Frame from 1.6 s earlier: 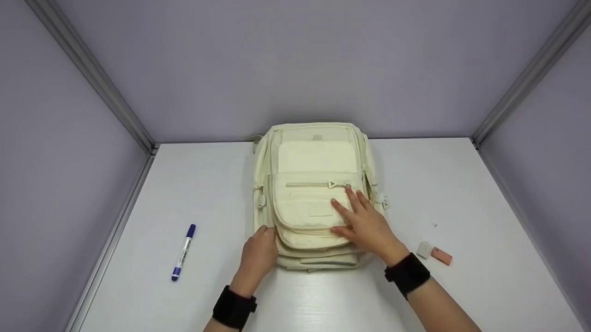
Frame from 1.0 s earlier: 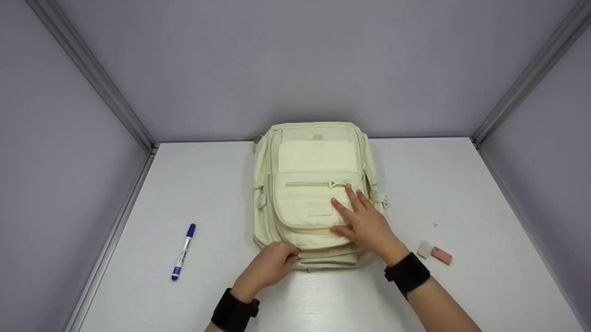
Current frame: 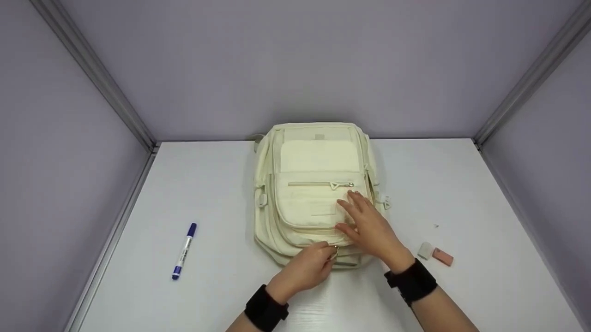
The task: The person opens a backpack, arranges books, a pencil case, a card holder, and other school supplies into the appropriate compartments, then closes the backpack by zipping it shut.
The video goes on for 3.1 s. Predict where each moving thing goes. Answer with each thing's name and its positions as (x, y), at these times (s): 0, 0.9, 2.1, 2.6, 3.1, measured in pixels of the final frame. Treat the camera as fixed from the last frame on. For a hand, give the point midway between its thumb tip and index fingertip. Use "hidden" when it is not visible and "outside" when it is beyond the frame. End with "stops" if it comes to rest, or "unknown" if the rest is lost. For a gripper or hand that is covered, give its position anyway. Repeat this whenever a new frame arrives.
left hand: (336, 256) (339, 263) (327, 232) stops
right hand: (338, 212) (339, 260) (353, 253) (373, 239) (382, 221)

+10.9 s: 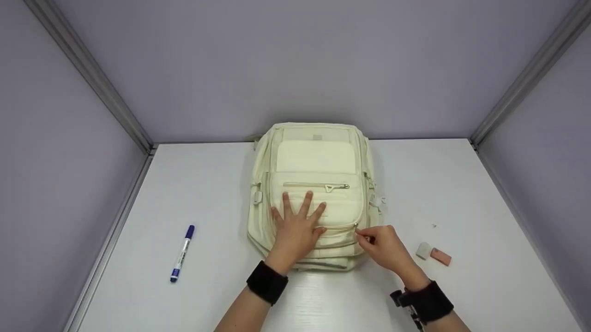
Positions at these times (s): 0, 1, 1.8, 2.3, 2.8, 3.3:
right hand: (355, 233) (330, 237) (338, 235) (338, 221) stops

